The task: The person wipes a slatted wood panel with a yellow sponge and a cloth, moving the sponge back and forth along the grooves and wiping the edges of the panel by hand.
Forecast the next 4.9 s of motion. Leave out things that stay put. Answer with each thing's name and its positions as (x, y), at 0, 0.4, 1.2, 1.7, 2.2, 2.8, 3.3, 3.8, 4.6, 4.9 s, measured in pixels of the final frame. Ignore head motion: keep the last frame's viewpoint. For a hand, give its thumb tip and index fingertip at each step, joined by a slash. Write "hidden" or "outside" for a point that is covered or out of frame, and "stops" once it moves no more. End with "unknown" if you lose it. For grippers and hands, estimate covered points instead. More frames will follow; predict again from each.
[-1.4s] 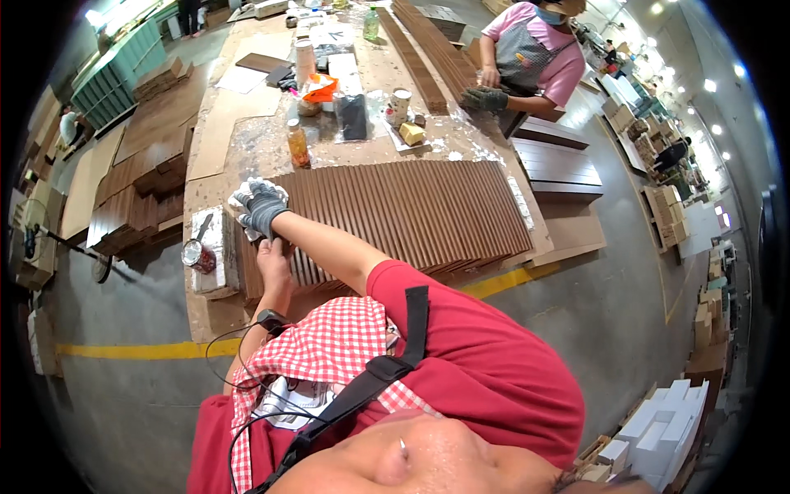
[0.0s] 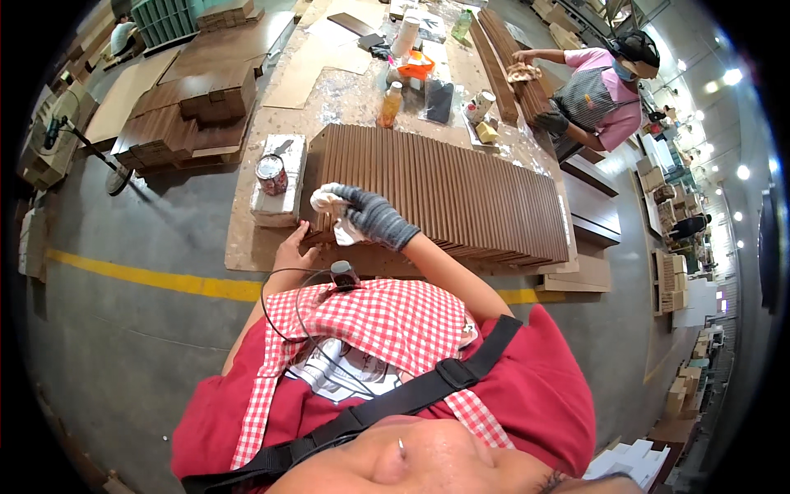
white cloth rag: (333, 206) (325, 189) (311, 187) (309, 243) (324, 210) (316, 168) (334, 147) (334, 266) (347, 133) (377, 84)
left hand: (314, 252)/(307, 223) (311, 263)/(304, 234) (290, 281)/(293, 250) (282, 264)/(287, 246) (286, 225)/(287, 214) (284, 231)/(273, 244) (288, 224)/(280, 239) (291, 212)/(285, 228) (295, 229)/(282, 240) (294, 227)/(283, 238)
right hand: (341, 212)/(326, 194) (326, 198)/(316, 181) (310, 197)/(298, 184) (319, 244)/(305, 230) (318, 243)/(308, 216) (311, 188)/(303, 160) (331, 152)/(324, 135) (347, 274)/(333, 260) (352, 136)/(350, 126) (378, 89)/(379, 72)

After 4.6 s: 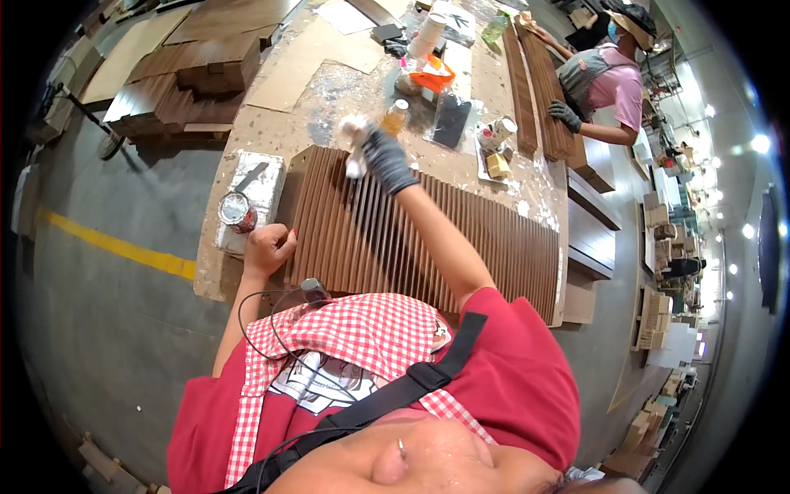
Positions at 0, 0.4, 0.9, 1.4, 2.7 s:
white cloth rag: (354, 138) (391, 91) (445, 90) (433, 90) (360, 273)
left hand: (291, 232)/(278, 241) (291, 231)/(279, 239) (289, 235)/(279, 242) (290, 236)/(279, 241) (302, 217)/(291, 223)
right hand: (358, 143)/(358, 131) (392, 97)/(395, 79) (435, 93)/(438, 84) (429, 87)/(436, 81) (370, 269)/(362, 253)

